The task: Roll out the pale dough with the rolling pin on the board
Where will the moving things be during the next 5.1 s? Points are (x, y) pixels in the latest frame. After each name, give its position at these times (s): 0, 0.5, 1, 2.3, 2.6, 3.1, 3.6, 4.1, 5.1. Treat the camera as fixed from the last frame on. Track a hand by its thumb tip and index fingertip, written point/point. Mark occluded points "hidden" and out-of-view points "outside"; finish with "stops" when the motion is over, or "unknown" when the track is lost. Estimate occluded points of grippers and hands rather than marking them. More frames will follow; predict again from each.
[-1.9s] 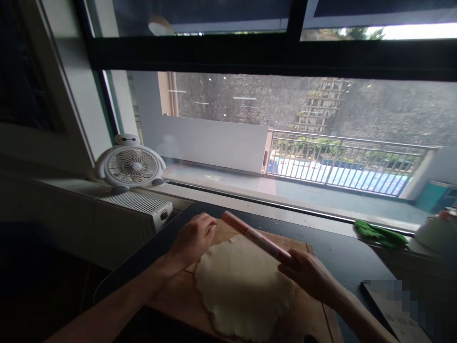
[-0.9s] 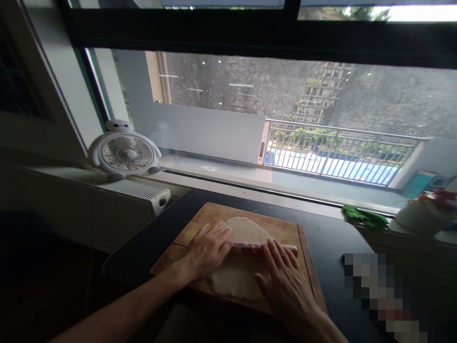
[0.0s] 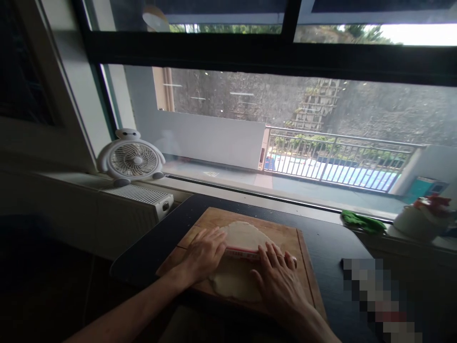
wooden rolling pin with red and white label: (246, 254) (246, 227) (246, 249) (246, 226) (246, 226) (242, 251) (248, 245) stops
left hand: (225, 243)/(230, 234) (235, 208)/(232, 211) (229, 238)/(233, 232) (238, 209)/(235, 210) (236, 206)/(233, 206) (228, 231)/(230, 225) (239, 222)/(237, 216) (239, 230)/(238, 222) (241, 228)/(240, 225)
right hand: (255, 267)/(259, 245) (255, 212)/(257, 214) (256, 257)/(259, 239) (256, 213)/(258, 216) (257, 208)/(259, 210) (260, 245)/(262, 238) (263, 228)/(265, 225) (263, 236)/(262, 232) (263, 230)/(264, 228)

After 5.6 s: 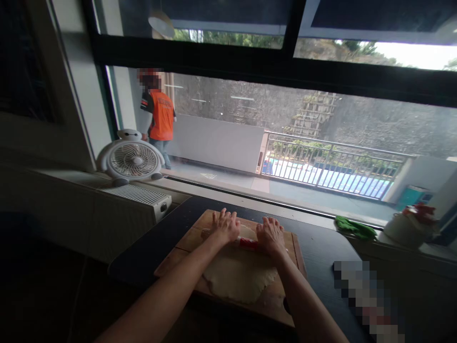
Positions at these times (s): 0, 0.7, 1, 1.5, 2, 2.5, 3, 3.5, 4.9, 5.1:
wooden rolling pin with red and white label: (247, 243) (246, 241) (246, 236) (246, 250) (246, 235) (245, 247) (245, 234) (245, 244) (246, 242) (246, 234)
left hand: (238, 221)/(236, 215) (239, 220)/(237, 213) (238, 215)/(236, 207) (237, 233)/(235, 223) (240, 214)/(236, 204) (238, 232)/(234, 221) (242, 208)/(236, 204) (239, 226)/(234, 218) (237, 223)/(234, 218) (239, 211)/(235, 210)
right hand: (261, 224)/(263, 222) (263, 222)/(264, 219) (261, 216)/(264, 211) (263, 235)/(264, 230) (263, 213)/(264, 208) (265, 234)/(265, 230) (263, 213)/(264, 207) (265, 230)/(267, 222) (264, 227)/(265, 223) (264, 215)/(265, 210)

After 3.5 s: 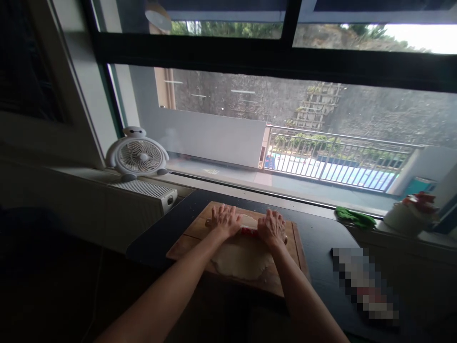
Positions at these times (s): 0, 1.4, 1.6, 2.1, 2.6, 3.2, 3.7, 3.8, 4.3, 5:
wooden rolling pin with red and white label: (247, 232) (248, 230) (248, 223) (247, 222) (247, 226) (248, 218) (246, 229) (246, 229) (248, 217) (246, 230)
left hand: (241, 215)/(236, 209) (239, 213)/(236, 209) (241, 202)/(237, 201) (240, 201)/(237, 200) (239, 207)/(234, 206) (241, 196)/(239, 194) (237, 216)/(234, 213) (237, 216)/(234, 214) (241, 201)/(236, 198) (236, 216)/(234, 214)
right hand: (265, 218)/(267, 212) (264, 216)/(265, 212) (264, 206)/(265, 201) (264, 205)/(265, 201) (261, 212)/(262, 207) (262, 201)/(263, 195) (260, 220)/(262, 217) (260, 221)/(261, 218) (261, 204)/(263, 200) (260, 221)/(261, 221)

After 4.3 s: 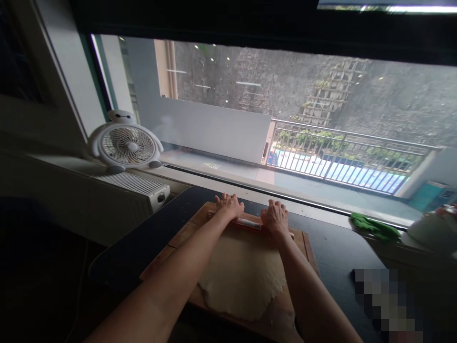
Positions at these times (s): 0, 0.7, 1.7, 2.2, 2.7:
wooden rolling pin with red and white label: (250, 224) (248, 243) (249, 233) (237, 250) (242, 227)
left hand: (243, 203)/(237, 199) (236, 224)/(234, 221) (239, 215)/(234, 212) (210, 241)/(215, 233) (229, 207)/(226, 207)
right hand: (267, 208)/(269, 203) (266, 233)/(267, 232) (265, 221)/(267, 221) (255, 234)/(255, 232) (249, 206)/(253, 208)

